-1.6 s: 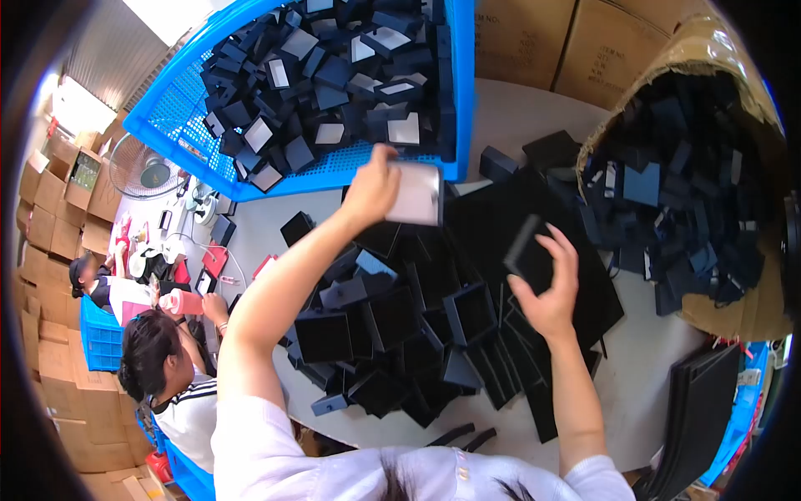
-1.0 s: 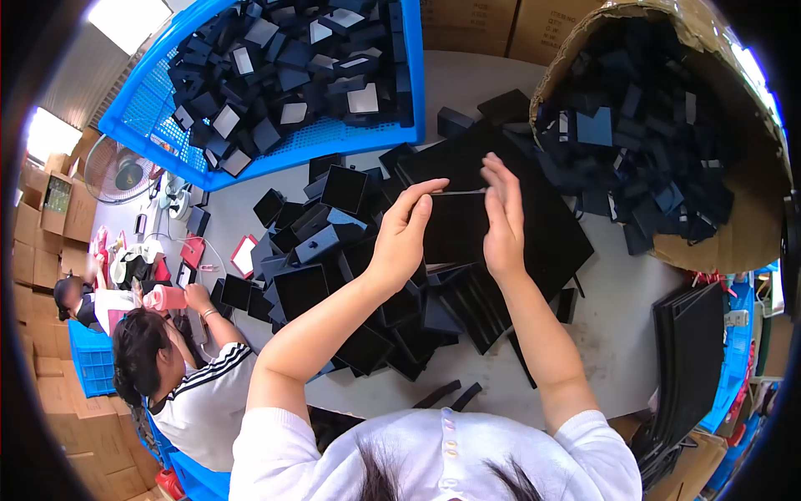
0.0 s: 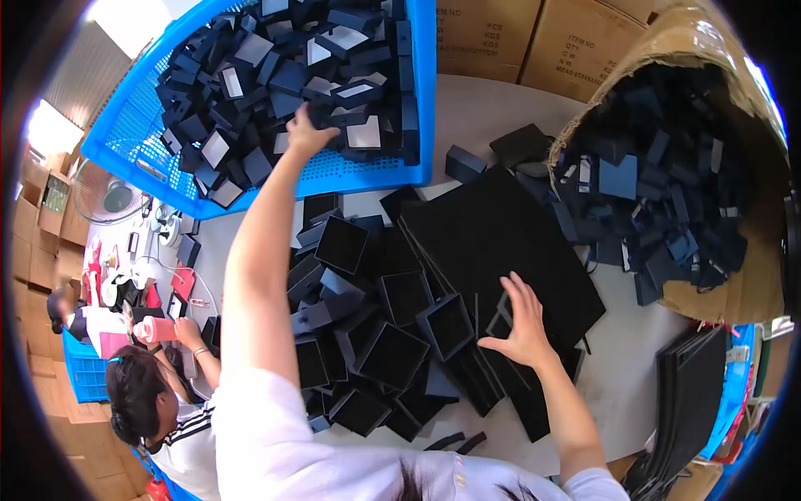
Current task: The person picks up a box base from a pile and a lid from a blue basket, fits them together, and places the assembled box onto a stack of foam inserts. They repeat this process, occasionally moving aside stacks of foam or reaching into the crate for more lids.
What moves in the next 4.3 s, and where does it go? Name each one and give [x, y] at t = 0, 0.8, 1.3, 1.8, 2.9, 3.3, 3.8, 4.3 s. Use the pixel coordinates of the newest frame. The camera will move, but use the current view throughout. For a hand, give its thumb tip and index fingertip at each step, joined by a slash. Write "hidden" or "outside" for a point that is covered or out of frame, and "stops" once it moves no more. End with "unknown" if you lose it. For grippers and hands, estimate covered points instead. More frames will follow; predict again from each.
dark box tray with white inside: hidden [362, 202] [407, 254] [474, 320] [393, 331] stops
black square foam insert: [502, 319] [533, 302] [471, 294] [473, 323] [393, 331] stops
dark box tray with white inside: hidden hidden hidden hidden [347, 166] [422, 338] [466, 362] [453, 339]
black square foam insert: hidden hidden hidden hidden [557, 308] [464, 349] [475, 363] [453, 344]
left hand: [339, 130]/[303, 104] [362, 184]/[352, 175] [395, 220]/[406, 211] [467, 318]/[470, 271] [337, 175]/[350, 159] [409, 372]/[426, 386] [472, 392]/[456, 407] [456, 358]/[444, 300]
right hand: [488, 334]/[504, 284] [525, 318]/[541, 283] [456, 336]/[466, 293] [504, 321]/[513, 281] [550, 324]/[568, 287] [464, 405]/[464, 355] [537, 380]/[539, 325] [500, 343]/[501, 306]

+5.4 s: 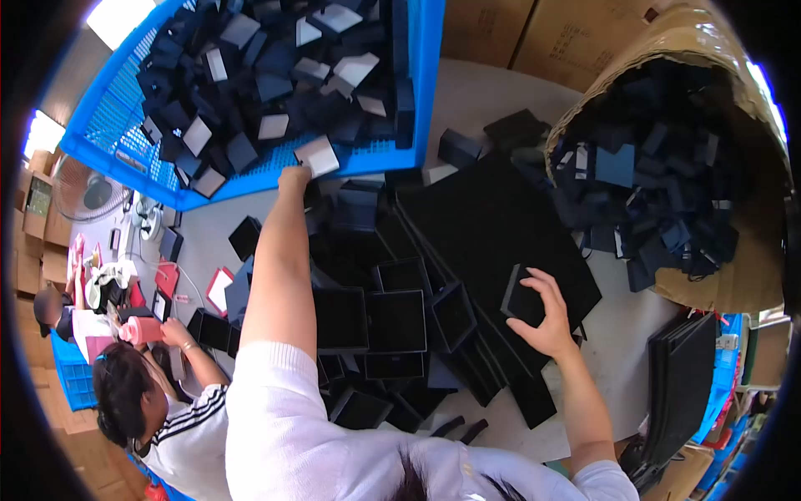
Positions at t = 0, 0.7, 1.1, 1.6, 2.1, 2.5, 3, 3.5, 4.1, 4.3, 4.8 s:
dark box tray with white inside: [317, 157] [335, 163] [450, 313] [430, 350] [364, 343] [364, 343] [364, 343] [364, 343] [364, 343] [364, 343] hidden
black square foam insert: [524, 296] [527, 294] [456, 304] [425, 339] [364, 343] [364, 343] [364, 343] [364, 343] [364, 343] [364, 343] hidden
dark box tray with white inside: hidden hidden hidden hidden [331, 114] [334, 115] [442, 248] [428, 265] [357, 355] stops
black square foam insert: hidden hidden hidden hidden [582, 347] [609, 334] [456, 247] [428, 258] [358, 357] stops
dark box tray with white inside: hidden hidden hidden hidden hidden hidden [312, 162] [312, 162] [312, 162] [318, 152] [421, 260]
black square foam insert: hidden hidden hidden hidden hidden hidden hidden hidden [573, 391] [585, 363] [442, 238]
left hand: [310, 174]/[298, 178] [319, 158]/[317, 152] [465, 327]/[469, 279] [467, 413]/[460, 357] [345, 156]/[339, 123] [355, 138]/[352, 114] [417, 212]/[418, 186] [432, 252]/[410, 217] [284, 161]/[262, 167] [311, 161]/[291, 166] [417, 234]/[420, 199]
right hand: [514, 322]/[528, 284] [512, 317]/[530, 279] [443, 384]/[462, 336] [548, 387]/[579, 354] [599, 340]/[611, 325] [626, 328]/[634, 320] [497, 233]/[504, 216] [588, 313]/[600, 284] [560, 396]/[585, 380] [568, 365]/[594, 340] [458, 305]/[467, 252]

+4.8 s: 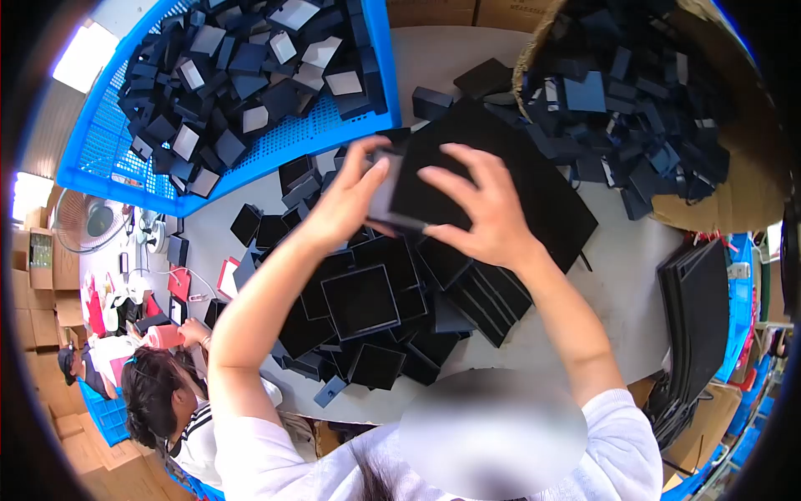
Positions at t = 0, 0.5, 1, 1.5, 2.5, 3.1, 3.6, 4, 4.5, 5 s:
dark box tray with white inside: [396, 190] [433, 197] [368, 319] [368, 319] [368, 319] [368, 319] [368, 319] hidden hidden hidden
black square foam insert: [429, 188] [432, 191] [368, 319] [368, 319] [368, 319] [368, 319] [368, 319] hidden hidden hidden
dark box tray with white inside: [344, 84] [344, 84] [344, 84] [345, 78] [397, 161] [383, 267] [383, 267] [383, 267] hidden hidden
black square foam insert: hidden hidden [460, 232] [476, 228] [399, 166] [383, 267] [383, 267] [383, 267] hidden hidden
dark box tray with white inside: hidden hidden hidden hidden hidden [329, 130] [308, 132] [405, 178] [422, 216] [424, 222]
black rectangular foam piece: [483, 79] [483, 79] [483, 79] [483, 79] [483, 79] [479, 77] [460, 84] [473, 173] [531, 215] [511, 225]
left hand: [388, 168]/[389, 140] [428, 187]/[419, 163] [338, 124]/[325, 110] [367, 111]/[359, 79] [385, 129]/[389, 118] [325, 145]/[298, 117] [294, 128]/[285, 114] [391, 143]/[405, 132] [396, 214]/[386, 192] [407, 256]/[367, 176]
right hand: [438, 227]/[434, 172] [477, 246]/[508, 172] [470, 264]/[451, 220] [485, 212]/[476, 180] [406, 152]/[401, 111] [468, 95]/[475, 68] [501, 80]/[484, 60] [521, 164]/[491, 136] [546, 215]/[522, 172] [525, 218]/[486, 182]

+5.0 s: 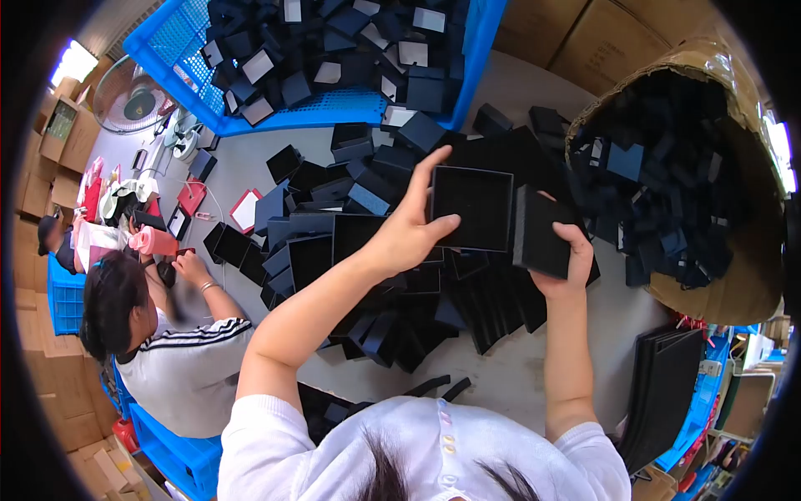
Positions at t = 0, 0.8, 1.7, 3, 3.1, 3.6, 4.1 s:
dark box tray with white inside: [471, 209] [375, 207] [375, 207] [375, 207] [375, 207] hidden hidden
black rectangular foam piece: [546, 233] [497, 221] [462, 162] [385, 242] [385, 242] [385, 242] hidden
dark box tray with white inside: hidden [392, 123] [458, 163] [384, 242] [384, 242] [384, 242] hidden
dark box tray with white inside: hidden hidden hidden [390, 88] [388, 95] [471, 156] [444, 217]
black square foam insert: hidden hidden hidden [539, 111] [541, 117] [519, 149] [446, 219]
left hand: [463, 222]/[453, 148] [388, 120]/[379, 121] [453, 120]/[469, 125] [423, 113]/[414, 96] [410, 111]/[401, 92] [469, 191]/[475, 100] [461, 266]/[440, 166]
right hand: [563, 227]/[539, 191] [512, 199]/[510, 184] [503, 119]/[484, 112] [551, 126]/[551, 118] [549, 119]/[551, 112] [553, 142]/[553, 124] [499, 203]/[511, 168]

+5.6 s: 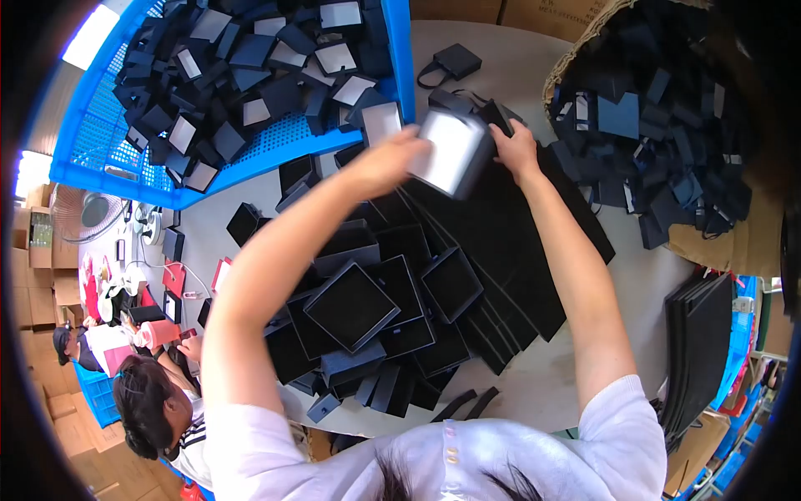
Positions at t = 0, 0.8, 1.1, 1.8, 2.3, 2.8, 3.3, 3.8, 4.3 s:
dark box tray with white inside: [448, 153] [539, 312] [529, 355] hidden hidden hidden hidden hidden hidden
black square foam insert: [497, 121] [538, 313] [527, 356] hidden hidden hidden hidden hidden hidden
stack of large black foam sheets: [507, 232] [507, 232] [507, 232] [502, 237] [510, 234] [570, 206] [564, 297] [540, 279] [590, 276]
left hand: [427, 156]/[431, 143] [518, 300]/[524, 272] [515, 364]/[514, 332] [508, 365]/[482, 347] [467, 308]/[492, 291] [488, 334]/[536, 266] [493, 388]/[460, 349] [531, 318]/[482, 288] [610, 399]/[598, 348]
right hand: [492, 124]/[506, 119] [577, 260]/[569, 238] [582, 305]/[581, 283] [579, 234]/[584, 217] [589, 227]/[580, 238] [668, 197]/[645, 199] [638, 327]/[627, 316] [592, 313]/[590, 303] [620, 314]/[602, 296]

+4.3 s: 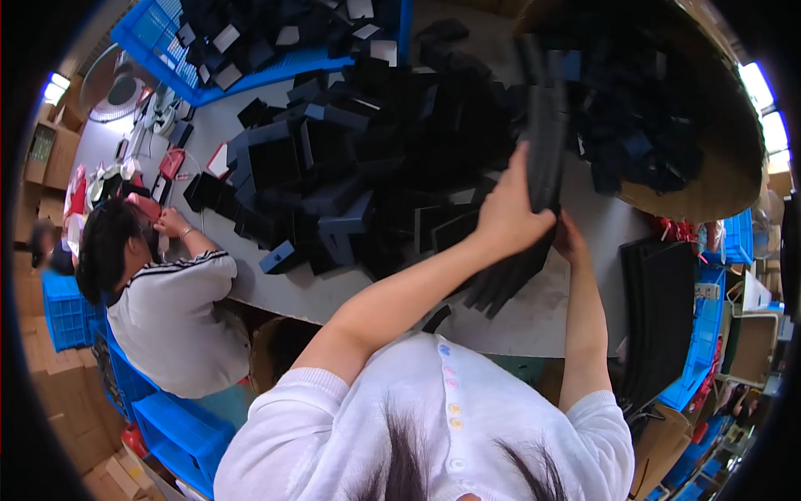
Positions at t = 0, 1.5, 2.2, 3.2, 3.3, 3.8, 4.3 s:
stack of large black foam sheets: [536, 175] [642, 308] [662, 309] stops
black foam pad bundle: hidden hidden [558, 270] [539, 191] [496, 178] [463, 89] [462, 95]
dark box tray with white inside: hidden hidden hidden [380, 49] [380, 49] [380, 49] [377, 25]
left hand: [548, 210]/[519, 138] [678, 296]/[683, 259] [606, 189]/[607, 171] [456, 167]/[447, 156] [457, 150]/[448, 136] [462, 123]/[436, 97] [398, 38]/[387, 21]
right hand: [565, 210]/[550, 203] [667, 358]/[668, 351] [681, 345]/[686, 343] [560, 181]/[539, 167] [520, 160]/[504, 153] [472, 101]/[489, 100] [475, 103]/[476, 113]

